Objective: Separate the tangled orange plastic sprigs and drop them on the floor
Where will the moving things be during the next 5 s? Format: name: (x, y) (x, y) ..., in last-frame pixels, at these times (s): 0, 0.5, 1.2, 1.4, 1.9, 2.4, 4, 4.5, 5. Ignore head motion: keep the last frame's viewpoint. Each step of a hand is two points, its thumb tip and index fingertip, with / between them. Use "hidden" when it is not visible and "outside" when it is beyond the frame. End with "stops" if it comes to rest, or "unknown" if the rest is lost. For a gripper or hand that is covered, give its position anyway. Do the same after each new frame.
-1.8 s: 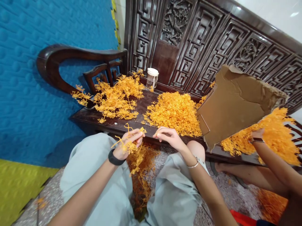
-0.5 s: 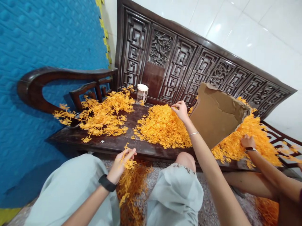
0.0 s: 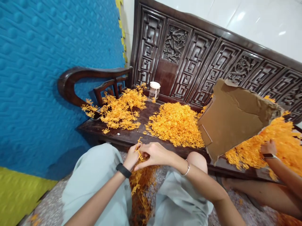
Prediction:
orange plastic sprig: (139, 156) (143, 149) (149, 153) (147, 165) (146, 159) (148, 159) (150, 171) (149, 163) (148, 151)
left hand: (148, 146)/(143, 151) (151, 146)/(150, 145) (156, 146)/(148, 155) (155, 153)/(146, 163) (152, 151)/(144, 160) (154, 150)/(147, 158) (156, 164)/(147, 173) (161, 151)/(161, 154) (159, 139)/(159, 141)
right hand: (136, 168)/(143, 159) (150, 141)/(151, 144) (157, 136)/(157, 141) (199, 123)/(194, 124) (194, 109)/(196, 109) (185, 105)/(185, 102) unknown

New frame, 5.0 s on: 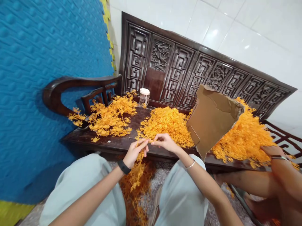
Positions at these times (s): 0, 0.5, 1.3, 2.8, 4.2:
left hand: (150, 141)/(150, 143) (150, 139)/(147, 143) (146, 140)/(146, 144) (135, 133)/(140, 130) (143, 137)/(140, 143)
right hand: (151, 143)/(154, 145) (164, 131)/(165, 136) (179, 107)/(178, 107) (143, 146)/(146, 147) (145, 135)/(145, 135)

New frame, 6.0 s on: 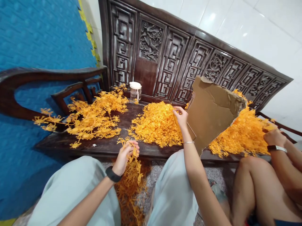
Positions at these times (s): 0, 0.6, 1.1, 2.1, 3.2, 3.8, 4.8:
orange plastic sprig: (133, 160) (131, 157) (125, 159) (116, 166) (124, 155) (122, 156) (123, 164)
left hand: (136, 147)/(137, 144) (129, 143)/(133, 140) (132, 142)/(131, 147) (121, 147)/(120, 151) (121, 148)/(128, 137) (122, 146)/(126, 140) (130, 145)/(125, 157)
right hand: (174, 111)/(173, 108) (138, 146)/(143, 142) (138, 138)/(139, 141) (177, 103)/(178, 103) (166, 111)/(165, 113) (125, 157)/(127, 155) (132, 144)/(134, 146)

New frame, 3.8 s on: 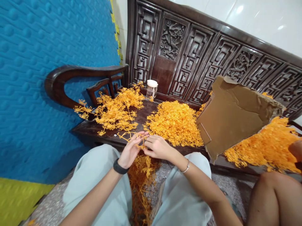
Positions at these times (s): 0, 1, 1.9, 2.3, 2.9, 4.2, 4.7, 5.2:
orange plastic sprig: (141, 148) (141, 155) (130, 157) (136, 156) (134, 150) (138, 164) (147, 163) (146, 156)
left hand: (142, 138)/(144, 133) (149, 138)/(143, 149) (139, 145)/(135, 156) (146, 145)/(141, 153) (132, 138)/(144, 134) (129, 147)/(150, 175) (132, 160)/(161, 163) (152, 170)/(156, 154)
right hand: (143, 149)/(144, 147) (150, 138)/(152, 141) (222, 104)/(215, 100) (187, 102)/(186, 102) (185, 105)/(183, 101) (140, 148)/(140, 142) (158, 162)/(151, 153) (175, 147)/(167, 140)

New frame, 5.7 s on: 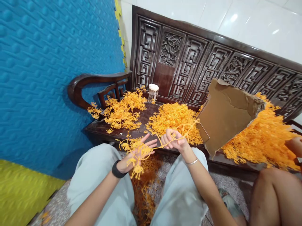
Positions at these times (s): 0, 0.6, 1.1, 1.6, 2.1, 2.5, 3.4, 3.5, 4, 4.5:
orange plastic sprig: (144, 149) (137, 155) (142, 152) (142, 148) (144, 147) (147, 151) (149, 156) (149, 154) (146, 152) (145, 155)
left hand: (140, 148)/(150, 134) (134, 150)/(152, 142) (144, 146)/(150, 158) (143, 142)/(150, 149) (141, 141)/(150, 148) (148, 142)/(152, 145) (148, 152)/(153, 158) (148, 151)/(153, 157) (144, 146)/(151, 153) (144, 148)/(150, 157)
right hand: (177, 145)/(171, 140) (160, 160)/(154, 159) (149, 151)/(152, 146) (151, 143)/(150, 140) (159, 135)/(159, 136) (165, 127)/(164, 129) (193, 104)/(193, 104) (190, 102)/(190, 102) (185, 102)/(184, 102) (151, 141)/(149, 141)

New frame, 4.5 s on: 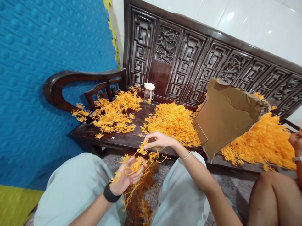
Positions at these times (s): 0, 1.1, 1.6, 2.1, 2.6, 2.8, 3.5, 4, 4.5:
orange plastic sprig: (138, 166) (143, 159) (141, 165) (140, 166) (142, 166) (142, 166) (162, 184) (158, 170) (157, 168)
left hand: (137, 156)/(144, 167) (142, 156)/(141, 165) (136, 161)/(136, 170) (137, 158)/(138, 168) (139, 157)/(141, 167) (140, 157)/(142, 168) (162, 175)/(159, 183) (155, 163)/(154, 168) (154, 159)/(153, 167)
right hand: (145, 149)/(143, 149) (182, 105)/(177, 107) (183, 103)/(186, 101) (179, 105)/(181, 105) (150, 149)/(147, 142) (148, 149)/(150, 148) (220, 109)/(217, 109) (186, 99)/(189, 97) (180, 101)/(180, 103)

